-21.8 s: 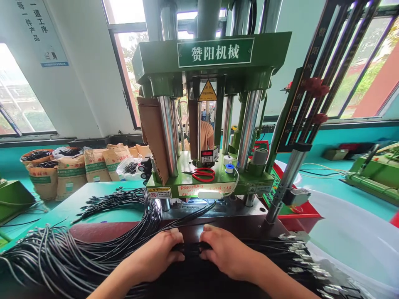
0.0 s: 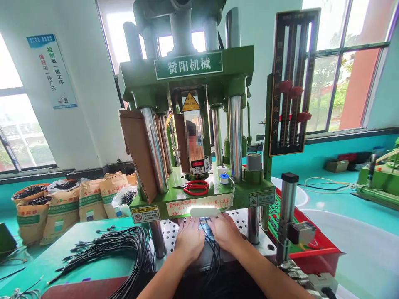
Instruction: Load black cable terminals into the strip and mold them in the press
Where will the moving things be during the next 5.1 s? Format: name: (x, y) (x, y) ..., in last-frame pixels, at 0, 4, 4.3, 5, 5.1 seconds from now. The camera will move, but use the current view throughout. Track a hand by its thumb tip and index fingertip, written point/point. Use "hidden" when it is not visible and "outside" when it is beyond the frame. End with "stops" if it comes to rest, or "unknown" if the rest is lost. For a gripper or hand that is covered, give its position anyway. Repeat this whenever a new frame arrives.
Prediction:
small bunch of black cables: (214, 252) (214, 260) (195, 267) (189, 264) (189, 264)
metal terminal strip: (198, 269) (198, 269) (198, 269) (192, 280) (188, 281)
right hand: (210, 222)/(208, 219) (224, 258)/(221, 251) (221, 283)/(207, 266) outside/(213, 298) outside/(205, 297)

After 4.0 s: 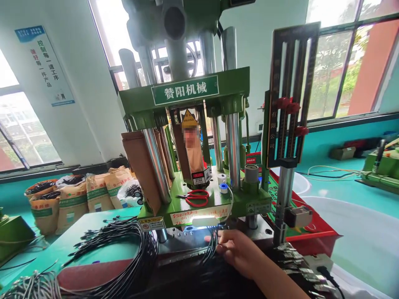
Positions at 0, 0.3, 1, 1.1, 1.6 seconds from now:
small bunch of black cables: (212, 244) (193, 251) (188, 249) stops
metal terminal strip: (186, 256) (186, 256) (181, 266) (175, 269) outside
right hand: (221, 242)/(219, 236) (217, 264)/(204, 250) outside/(210, 277) outside/(203, 276) (197, 287)/(196, 284)

